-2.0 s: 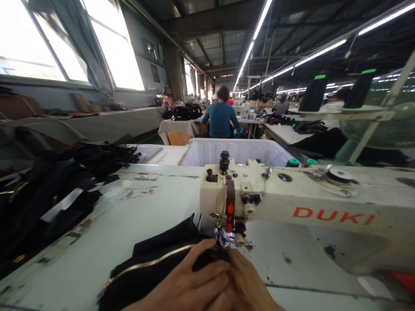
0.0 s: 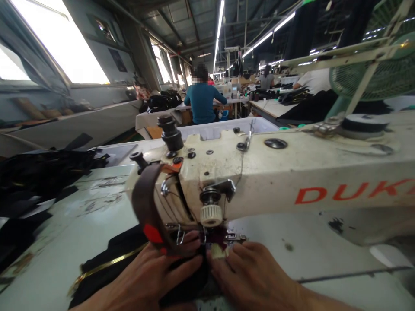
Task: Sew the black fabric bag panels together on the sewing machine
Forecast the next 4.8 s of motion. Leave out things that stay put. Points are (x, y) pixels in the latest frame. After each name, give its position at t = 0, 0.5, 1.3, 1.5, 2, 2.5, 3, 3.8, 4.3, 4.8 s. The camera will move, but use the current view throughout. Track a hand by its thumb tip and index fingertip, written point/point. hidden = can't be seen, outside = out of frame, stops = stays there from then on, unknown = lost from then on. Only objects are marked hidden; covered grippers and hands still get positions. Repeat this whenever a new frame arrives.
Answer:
black fabric bag panels with gold zipper: (133, 268) (135, 269) (135, 264) (134, 265) (132, 266) (132, 266) (133, 264) (141, 248) (146, 247) (145, 246)
left hand: (187, 302)/(203, 260) (188, 301)/(200, 267) (194, 300)/(201, 263) (192, 293)/(202, 260) (190, 295)/(200, 265) (193, 295)/(199, 254) (191, 298)/(200, 264) (197, 281)/(200, 251) (189, 302)/(202, 247) (187, 296)/(201, 245)
right hand: (224, 270)/(209, 255) (220, 274)/(206, 253) (218, 271)/(210, 256) (216, 271)/(208, 253) (217, 269)/(206, 250) (216, 271)/(205, 252) (219, 269)/(204, 250) (227, 259)/(208, 246) (226, 256)/(206, 245) (226, 255)/(210, 248)

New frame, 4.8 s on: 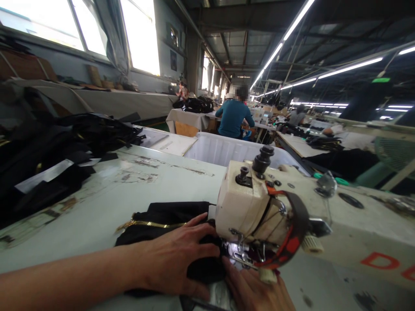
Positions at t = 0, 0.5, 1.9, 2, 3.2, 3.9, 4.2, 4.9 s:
black fabric bag panels with gold zipper: (172, 235) (172, 234) (172, 248) (172, 250) (175, 242) (172, 239) (169, 239) (169, 239)
left hand: (206, 302)/(226, 257) (207, 302)/(225, 261) (221, 275)/(226, 274) (219, 285)/(226, 282) (221, 283)/(225, 283) (216, 286)/(220, 287) (217, 285)/(220, 288) (209, 283)/(214, 293)
right hand: (241, 278)/(226, 263) (238, 272)/(226, 256) (238, 302)/(225, 283) (239, 302)/(225, 287) (246, 302)/(227, 277) (244, 275)/(231, 267) (248, 279)/(231, 273) (242, 275)/(232, 273)

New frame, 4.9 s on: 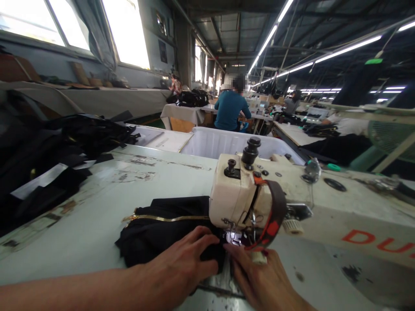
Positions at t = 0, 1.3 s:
left hand: (209, 268)/(213, 276) (211, 263)/(223, 260)
right hand: (239, 259)/(230, 258) (239, 268)/(225, 257)

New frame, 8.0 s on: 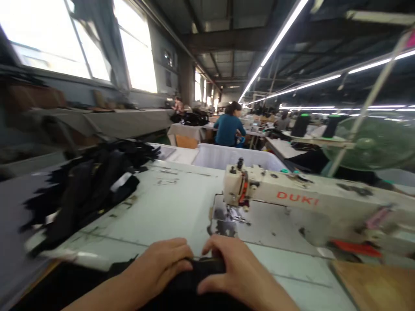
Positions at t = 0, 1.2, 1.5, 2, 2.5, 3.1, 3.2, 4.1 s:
black fabric bag panels with gold zipper: (185, 287) (197, 288) (198, 287) (193, 287) (186, 291) (191, 303) (191, 307) (187, 300)
left hand: (186, 264)/(186, 273) (199, 260)/(195, 275) (202, 257)/(205, 254) (203, 247)/(202, 256) (202, 247)/(202, 259) (207, 261)/(204, 268) (208, 272)/(205, 274) (205, 269)/(194, 263)
right hand: (196, 292)/(202, 257) (230, 261)/(224, 243) (230, 261)/(222, 240) unknown

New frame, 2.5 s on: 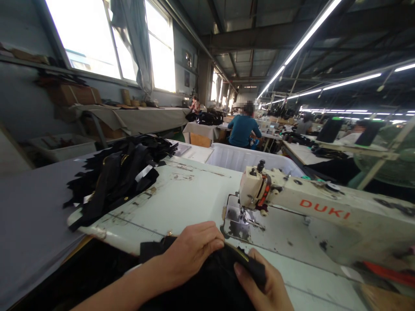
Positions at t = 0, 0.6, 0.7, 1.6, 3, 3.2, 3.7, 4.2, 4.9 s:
black fabric bag panels with gold zipper: (207, 283) (212, 296) (212, 300) (207, 292) (206, 301) (214, 300) (219, 299) (221, 298) (216, 286)
left hand: (223, 244)/(222, 256) (227, 258)/(223, 265) (228, 270)/(225, 271) (224, 267)/(213, 259) (233, 290)/(240, 257) (232, 279)/(239, 261) (233, 279)/(228, 240) (231, 275)/(236, 258) (221, 256)/(220, 256)

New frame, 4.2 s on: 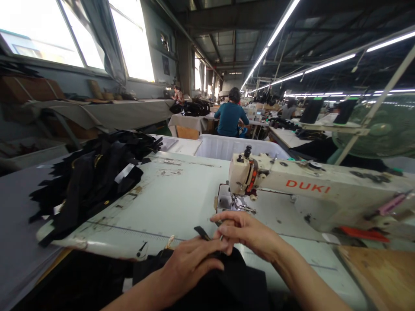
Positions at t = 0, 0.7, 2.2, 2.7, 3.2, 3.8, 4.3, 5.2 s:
black fabric bag panels with gold zipper: (214, 287) (209, 276) (206, 291) (208, 287) (204, 278) (198, 229) (194, 218) (197, 210)
left hand: (223, 262)/(227, 245) (212, 246)/(212, 245) (212, 268)/(208, 252) (212, 258)/(213, 248) (215, 255)/(223, 245) (223, 208)/(227, 201) (228, 212)/(231, 216) (233, 214)/(236, 209)
right hand: (221, 228)/(215, 225) (230, 263)/(233, 262) unknown

